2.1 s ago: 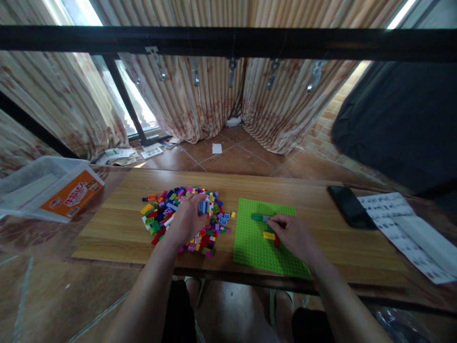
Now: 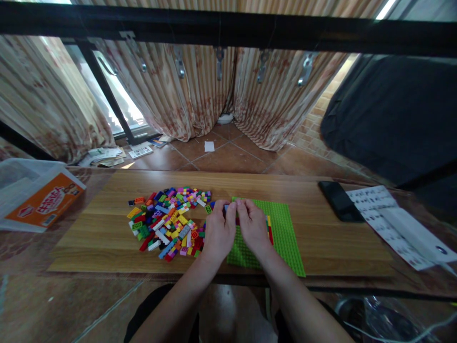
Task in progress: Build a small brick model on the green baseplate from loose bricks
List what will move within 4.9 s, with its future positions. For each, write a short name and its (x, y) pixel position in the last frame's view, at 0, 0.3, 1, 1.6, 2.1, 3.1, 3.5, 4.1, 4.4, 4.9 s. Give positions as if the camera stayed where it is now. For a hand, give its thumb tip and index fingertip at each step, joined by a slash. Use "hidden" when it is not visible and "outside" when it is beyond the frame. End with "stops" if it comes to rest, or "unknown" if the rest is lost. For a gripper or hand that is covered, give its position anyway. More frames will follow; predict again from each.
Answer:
small blue brick: hidden hidden hidden hidden hidden hidden hidden (156, 195) (191, 194) (234, 211)
left hand: (234, 204)/(234, 209) (227, 202)/(230, 211) (196, 202)/(200, 210) (192, 209)/(200, 207) (202, 210)/(207, 208) (196, 208)/(198, 209) (157, 197)/(159, 193) (151, 195)/(153, 192) (191, 198)/(191, 192) (235, 205)/(236, 207)
right hand: (237, 200)/(234, 212) (240, 195)/(237, 209) (211, 205)/(209, 204) (218, 207)/(214, 209) (214, 211)/(213, 208) (206, 218)/(208, 215) (220, 214)/(217, 214) (253, 206)/(248, 206) (256, 207)/(251, 203) (235, 207)/(233, 204)

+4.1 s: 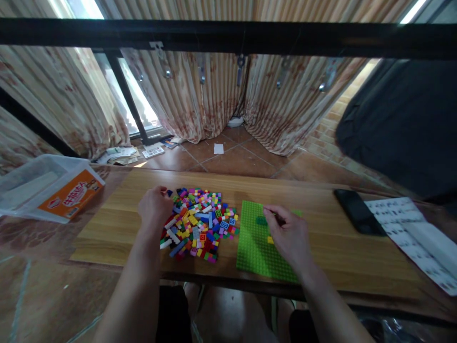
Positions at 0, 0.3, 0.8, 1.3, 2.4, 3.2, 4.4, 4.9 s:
small blue brick: (170, 193) (207, 195) (250, 214) hidden (259, 223) (275, 230) hidden hidden
left hand: (166, 194)/(168, 191) (206, 199)/(205, 193) (250, 209)/(249, 211) (240, 211)/(234, 209) (260, 224)/(261, 219) (270, 227)/(271, 228) (270, 229)/(271, 234) (272, 226)/(270, 233)
right hand: (267, 211)/(261, 211) (270, 212)/(265, 207) (249, 211)/(247, 207) (250, 213)/(242, 211) (285, 215)/(279, 217) (292, 220)/(285, 222) (276, 227)/(277, 230) (278, 224)/(279, 230)

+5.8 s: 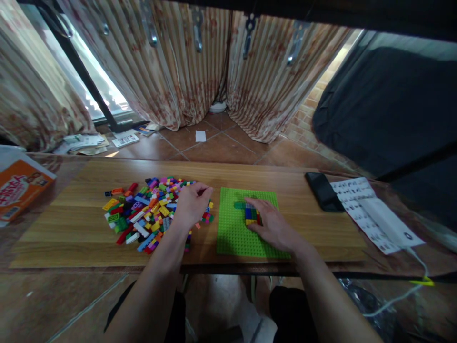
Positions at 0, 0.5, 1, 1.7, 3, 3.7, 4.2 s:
long light blue brick: hidden hidden hidden hidden hidden (204, 197) (235, 209)
left hand: (211, 189)/(212, 196) (184, 183)/(184, 190) (153, 187)/(155, 187) (169, 208)/(176, 206) (170, 210)/(173, 210) (204, 204)/(206, 201) (229, 211)/(234, 213)
right hand: (249, 224)/(243, 200) (246, 224)/(241, 201) (205, 222)/(199, 216) (200, 222)/(195, 220) (210, 222)/(204, 221) (235, 201)/(229, 200) (265, 192)/(262, 191)

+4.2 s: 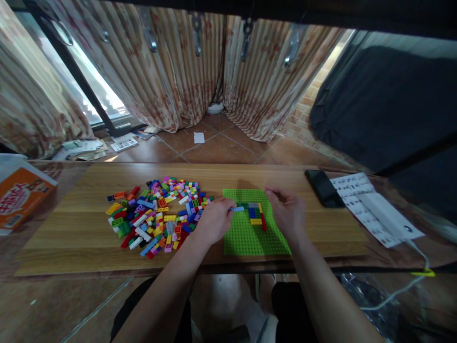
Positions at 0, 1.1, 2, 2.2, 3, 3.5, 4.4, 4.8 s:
long light blue brick: (238, 209) (247, 220) (247, 220) (246, 220) (241, 209) (212, 194) hidden hidden
left hand: (232, 211)/(237, 213) (242, 216)/(250, 220) (247, 230)/(246, 216) (247, 230)/(246, 217) (237, 217)/(249, 204) (209, 203)/(216, 188) (116, 199)/(124, 192) (119, 197)/(123, 188)
right hand: (267, 191)/(264, 190) (264, 200)/(258, 199) (268, 198)/(262, 199) (268, 199)/(262, 198) (264, 200)/(258, 201) (252, 204)/(248, 205) (233, 207)/(233, 206) (233, 207)/(232, 206)

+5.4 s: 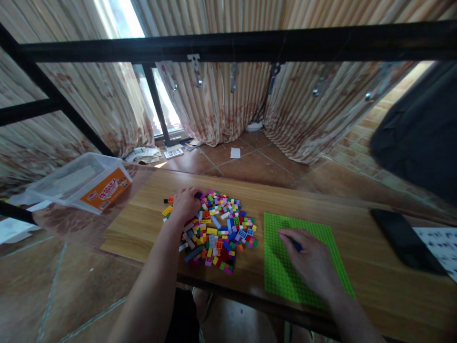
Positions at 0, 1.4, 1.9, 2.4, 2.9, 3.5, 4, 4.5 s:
dark blue narrow brick: (198, 195) (198, 202) (209, 190) (292, 243) (293, 243) (283, 238) (286, 242) (289, 245)
left hand: (195, 200)/(202, 193) (200, 206)/(199, 201) (211, 194)/(209, 186) (292, 247)/(299, 242) (292, 247)/(293, 242) (281, 240)/(282, 235) (292, 247)/(284, 234) (282, 247)/(288, 230)
right hand: (282, 237)/(277, 236) (287, 236)/(281, 236) (308, 230)/(301, 228) (323, 228)/(314, 226) (325, 231)/(314, 228) (321, 232)/(311, 229) (317, 232)/(307, 230) (315, 232)/(306, 230)

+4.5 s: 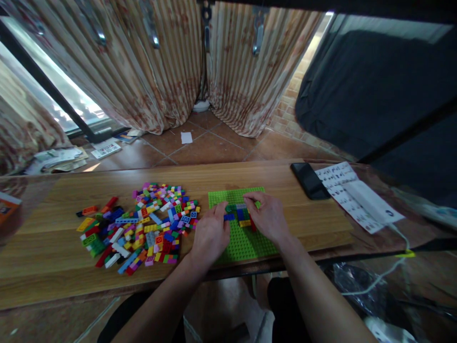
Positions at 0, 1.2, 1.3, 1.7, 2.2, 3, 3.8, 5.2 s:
left hand: (225, 221)/(228, 204) (226, 219)/(229, 199) (225, 218)/(229, 199) (225, 217)/(228, 200) (224, 209)/(223, 196) (225, 210)/(223, 197) (222, 207)/(224, 195) (230, 209)/(223, 197)
right hand: (247, 198)/(241, 199) (236, 217)/(233, 214) (235, 216)/(232, 214) (235, 214)/(231, 211) (241, 204)/(240, 201) (236, 208)/(237, 204) (246, 198)/(240, 197) (249, 219)/(236, 213)

